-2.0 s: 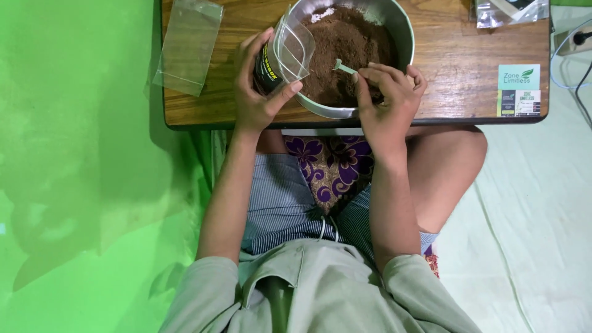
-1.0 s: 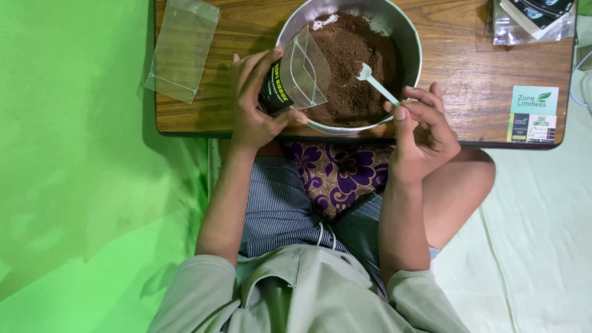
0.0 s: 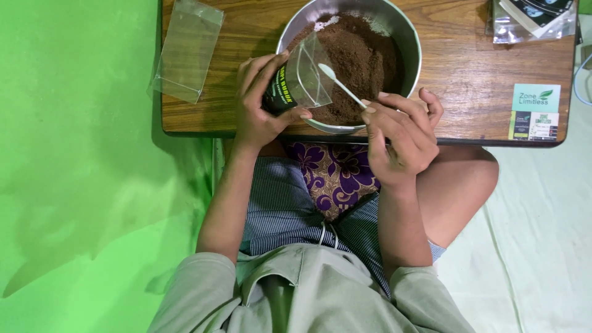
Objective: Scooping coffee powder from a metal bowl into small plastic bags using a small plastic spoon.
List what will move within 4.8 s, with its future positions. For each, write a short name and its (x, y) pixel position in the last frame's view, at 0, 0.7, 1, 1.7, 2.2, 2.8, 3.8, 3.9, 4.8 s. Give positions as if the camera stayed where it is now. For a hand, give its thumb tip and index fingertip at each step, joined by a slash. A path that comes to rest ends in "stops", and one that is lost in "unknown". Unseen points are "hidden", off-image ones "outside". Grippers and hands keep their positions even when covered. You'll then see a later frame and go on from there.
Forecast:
small pale green plastic spoon: (344, 88) (385, 77) (371, 88) (372, 84) (381, 84) (314, 90) (353, 78) (353, 77) (321, 93)
clear plastic bag with black and yellow label: (295, 80) (267, 77) (270, 77) (278, 88) (283, 87) (285, 83) stops
left hand: (315, 113)/(290, 55) (282, 74)/(243, 53) (294, 92)/(246, 52) (311, 105)/(270, 63) (315, 100)/(281, 65) (317, 103)/(282, 61) (315, 101)/(278, 57) stops
right hand: (368, 111)/(365, 114) (402, 93)/(403, 90) (386, 103)/(390, 96) (381, 98)/(382, 92) (400, 102)/(406, 96) (337, 106)/(332, 106) (362, 87)/(356, 79) (362, 86)/(357, 78) (346, 113)/(336, 112)

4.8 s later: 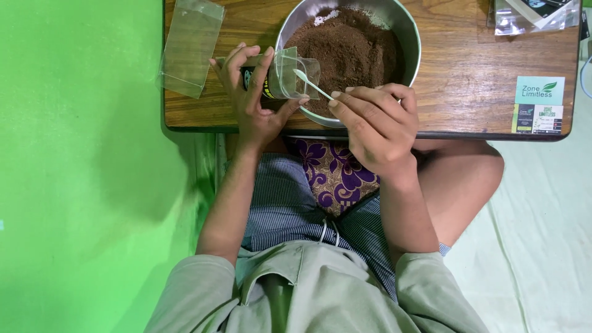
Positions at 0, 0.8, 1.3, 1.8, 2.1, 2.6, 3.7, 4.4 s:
small pale green plastic spoon: (314, 86) (347, 75) (357, 74) (316, 86) (368, 65) (351, 73) (365, 68) (373, 61)
clear plastic bag with black and yellow label: (280, 77) (280, 76) (278, 76) (280, 75) (279, 75) (280, 75) (276, 76) (203, 73)
left hand: (311, 99)/(272, 51) (310, 96)/(271, 50) (309, 97)/(270, 51) (310, 98)/(272, 50) (309, 95)/(269, 50) (309, 96)/(270, 51) (309, 94)/(269, 51) (171, 81)/(198, 35)
right hand: (340, 105)/(330, 105) (362, 84)/(355, 74) (381, 85)/(388, 77) (342, 102)/(335, 109) (389, 81)/(386, 75) (367, 80)/(364, 68) (392, 88)/(392, 87) (394, 78)/(392, 71)

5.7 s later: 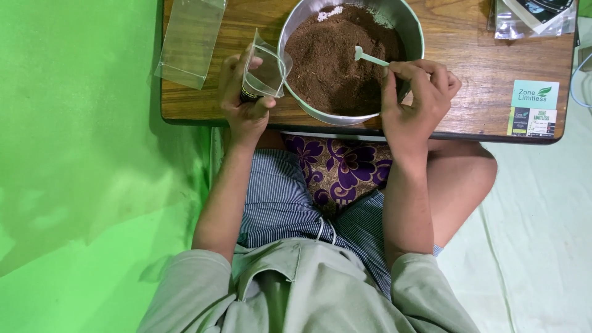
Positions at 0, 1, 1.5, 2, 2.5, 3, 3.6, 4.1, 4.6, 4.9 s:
small pale green plastic spoon: (373, 59) (330, 79) (387, 60) (371, 63) (359, 71) (383, 63) (379, 60) (328, 80) (398, 64) (389, 68)
clear plastic bag with black and yellow label: (263, 72) (288, 74) (288, 73) (288, 74) (291, 74) (292, 74) (291, 74) (291, 75) (278, 75) (249, 68)
left hand: (277, 100)/(255, 52) (301, 97)/(283, 55) (301, 97)/(283, 53) (302, 99)/(281, 53) (305, 100)/(283, 54) (305, 99)/(284, 54) (304, 99)/(281, 54) (303, 100)/(280, 55) (294, 95)/(271, 53) (261, 91)/(248, 56)
right hand: (388, 73)/(390, 68) (353, 91)/(354, 93) (410, 74)/(414, 74) (392, 70)/(395, 67) (387, 83)/(398, 82) (410, 74)/(412, 76) (403, 70)/(411, 64) (356, 95)/(357, 97) (421, 77)/(429, 79) (413, 81)/(418, 79)

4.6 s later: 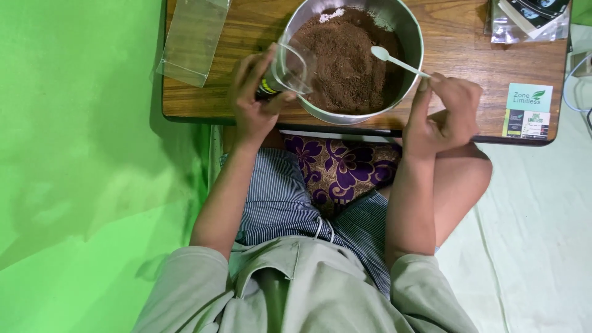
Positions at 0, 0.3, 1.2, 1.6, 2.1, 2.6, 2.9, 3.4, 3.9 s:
small pale green plastic spoon: (401, 63) (392, 68) (382, 75) (383, 70) (384, 73) (387, 70) (383, 71) (387, 72) (375, 83)
clear plastic bag with black and yellow label: (281, 72) (253, 64) (227, 72) (231, 69) (238, 71) (261, 71) (274, 59) (281, 57) (287, 64)
left hand: (296, 92)/(275, 50) (265, 87)/(252, 52) (200, 65)/(240, 37) (206, 65)/(241, 36) (214, 73)/(244, 41) (259, 101)/(269, 67) (284, 84)/(273, 31) (296, 85)/(281, 32) (301, 93)/(285, 36)
right hand: (423, 77)/(431, 79) (415, 81)/(420, 79) (406, 84)/(406, 83) (407, 78)/(408, 79) (409, 81)/(411, 81) (411, 77)/(413, 76) (408, 76)/(409, 75) (411, 77)/(410, 73) (397, 84)/(396, 82)

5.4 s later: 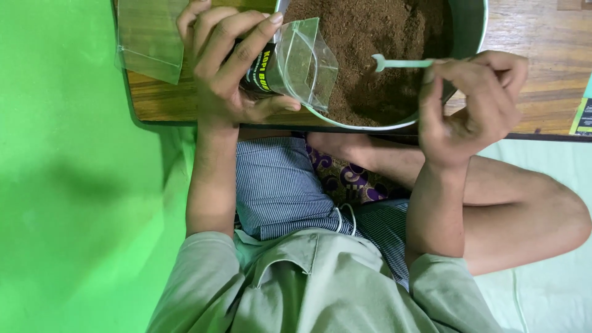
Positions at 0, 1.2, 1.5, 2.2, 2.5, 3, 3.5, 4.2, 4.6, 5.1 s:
small pale green plastic spoon: (403, 64) (417, 52) (416, 62) (423, 88) (433, 79) (428, 73) (425, 70) stops
clear plastic bag with black and yellow label: (288, 67) (292, 69) (292, 68) (284, 73) (265, 76) (255, 82) (262, 86) (266, 91) stops
left hand: (305, 106)/(286, 19) (314, 110)/(293, 27) (317, 109)/(292, 23) (301, 108)/(269, 28) (280, 106)/(243, 28) (278, 91)/(216, 42) (286, 98)/(228, 50) (288, 110)/(234, 48) (292, 105)/(239, 55) (292, 106)/(240, 51)
right hand: (428, 65)/(431, 71) (454, 54)/(466, 56) (463, 67)/(478, 70) (458, 105)/(462, 111) (463, 93)/(469, 95) (462, 77)/(470, 75) (458, 73)/(465, 71) stops

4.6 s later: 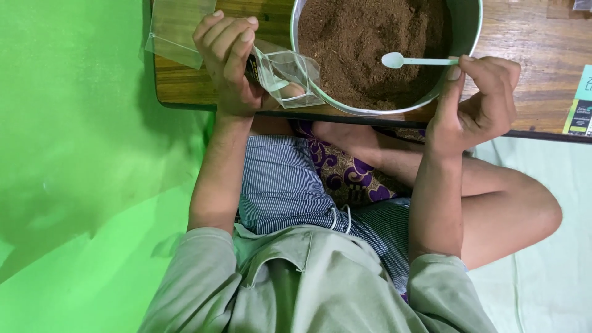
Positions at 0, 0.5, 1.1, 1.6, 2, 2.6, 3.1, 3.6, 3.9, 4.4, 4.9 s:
small pale green plastic spoon: (422, 61) (420, 62) (419, 61) (416, 62) (416, 63) (396, 69) (392, 74) (409, 76) (420, 75) (426, 73) (439, 68)
clear plastic bag with black and yellow label: (280, 74) (281, 73) (279, 74) (278, 75) (280, 74) (286, 76) (286, 73) (287, 71) (286, 72) (288, 73) (307, 53)
left hand: (300, 88)/(256, 37) (300, 88)/(257, 33) (300, 89)/(255, 33) (297, 93)/(253, 34) (299, 93)/(255, 33) (303, 87)/(258, 32) (308, 89)/(259, 31) (309, 91)/(259, 32) (304, 91)/(259, 31) (308, 89)/(260, 33) (326, 82)/(295, 16)
right hand: (454, 66)/(456, 61) (452, 66)/(454, 61) (451, 66)/(454, 60) (447, 65)/(450, 61) (448, 64)/(448, 61) (412, 77)/(412, 72) (403, 83)/(412, 80) (428, 84)/(437, 90) (442, 84)/(452, 86) (455, 84)/(463, 87) (477, 86)/(490, 89)

